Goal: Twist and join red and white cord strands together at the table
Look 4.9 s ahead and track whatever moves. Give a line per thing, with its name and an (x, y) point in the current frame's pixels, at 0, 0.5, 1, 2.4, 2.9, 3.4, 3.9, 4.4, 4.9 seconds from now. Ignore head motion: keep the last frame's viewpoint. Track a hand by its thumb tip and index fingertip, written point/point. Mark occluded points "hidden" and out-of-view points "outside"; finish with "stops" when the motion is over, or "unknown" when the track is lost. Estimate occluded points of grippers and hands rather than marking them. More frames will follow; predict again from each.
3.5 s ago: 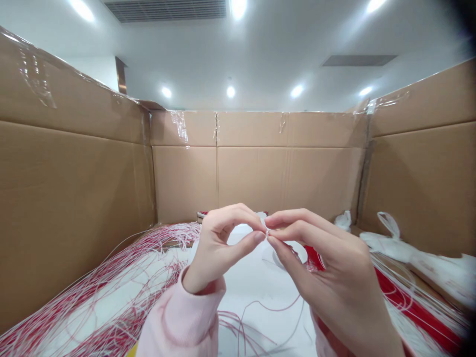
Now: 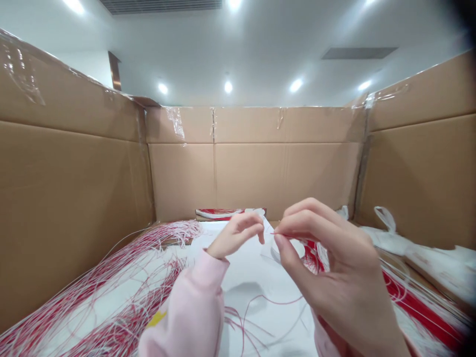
thin red cord strand: (281, 302) (275, 304) (274, 304) (273, 303) (274, 302) (273, 299) (273, 301) (283, 308) (288, 315)
small white bead: hidden (253, 235) (254, 235) (264, 238) (264, 236) (261, 233) (263, 232) hidden hidden
right hand: (286, 239)/(283, 250) (278, 244)/(270, 253) (277, 243)/(268, 252) (276, 246)/(271, 256) (273, 246)/(268, 255) (273, 237)/(267, 249) (272, 238)/(267, 240) (274, 235)/(273, 242) (276, 233)/(273, 239)

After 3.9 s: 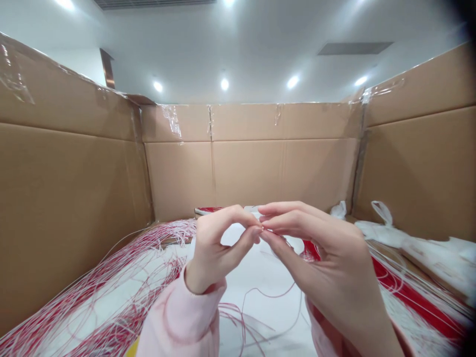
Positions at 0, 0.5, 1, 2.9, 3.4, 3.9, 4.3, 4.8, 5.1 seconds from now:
thin red cord strand: (274, 297) (283, 303) (289, 309) (286, 314) (287, 315) (289, 314) (271, 319) (268, 315) (269, 315)
right hand: (271, 233)/(266, 236) (274, 230)/(272, 238) (275, 229)/(272, 235) (281, 233)/(282, 240) (280, 233)/(282, 242) (287, 232)/(284, 236) (277, 245)/(276, 246) (281, 241)/(278, 248) (281, 241)/(278, 246)

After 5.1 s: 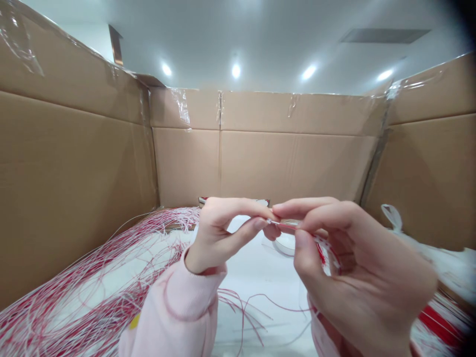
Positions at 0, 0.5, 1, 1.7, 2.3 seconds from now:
small white bead: (269, 221) (273, 225) (274, 228) (277, 229) (275, 223)
left hand: (268, 221)/(278, 223) (267, 227)/(278, 231) (265, 230)/(274, 236) (271, 231)/(278, 237) (271, 222)/(274, 228)
right hand: (298, 235)/(297, 240) (298, 236)/(296, 242) (294, 237)/(290, 244) (292, 240)/(288, 245) (283, 232)/(276, 221)

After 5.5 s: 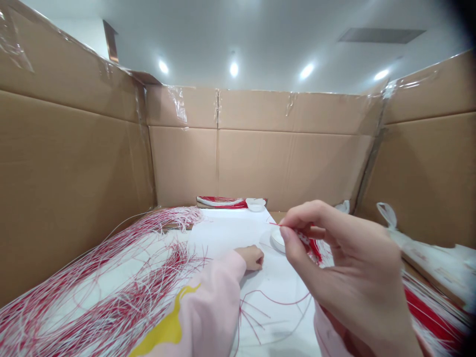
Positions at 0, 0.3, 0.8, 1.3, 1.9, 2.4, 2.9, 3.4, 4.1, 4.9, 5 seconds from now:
thin red cord strand: (281, 302) (280, 302) (284, 303) (300, 316) (270, 303) (262, 309) (263, 310) (263, 310) (264, 312) (262, 309) (262, 308)
right hand: (291, 234)/(288, 241) (290, 232)/(287, 239) (292, 234)/(289, 240) (283, 239)/(289, 241) (271, 261)/(272, 264) (262, 276)/(265, 280) (266, 279)/(268, 281) (266, 282)/(268, 282) (266, 286)/(266, 284) (259, 283)/(261, 280) (258, 283)/(259, 278)

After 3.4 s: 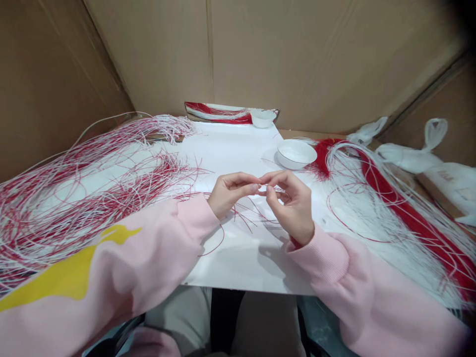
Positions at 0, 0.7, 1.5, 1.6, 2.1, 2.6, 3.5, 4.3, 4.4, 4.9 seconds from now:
left hand: (261, 188)/(260, 183) (260, 189)/(258, 185) (259, 186)/(255, 186) stops
right hand: (267, 189)/(269, 189) (265, 193)/(267, 191) (258, 190)/(261, 187) (257, 190)/(258, 186) (263, 190)/(265, 190) (259, 190)/(260, 190) (262, 189)/(265, 191) stops

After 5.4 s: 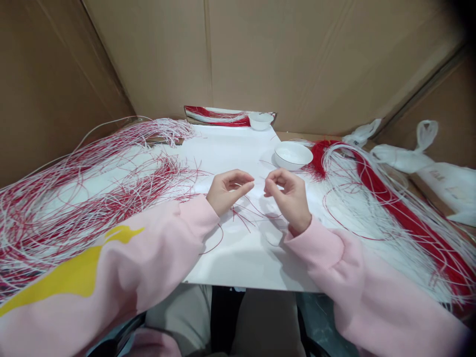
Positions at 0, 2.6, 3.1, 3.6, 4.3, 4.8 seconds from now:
thin red cord strand: (260, 212) hidden (263, 209) (275, 209) (266, 207) (252, 206)

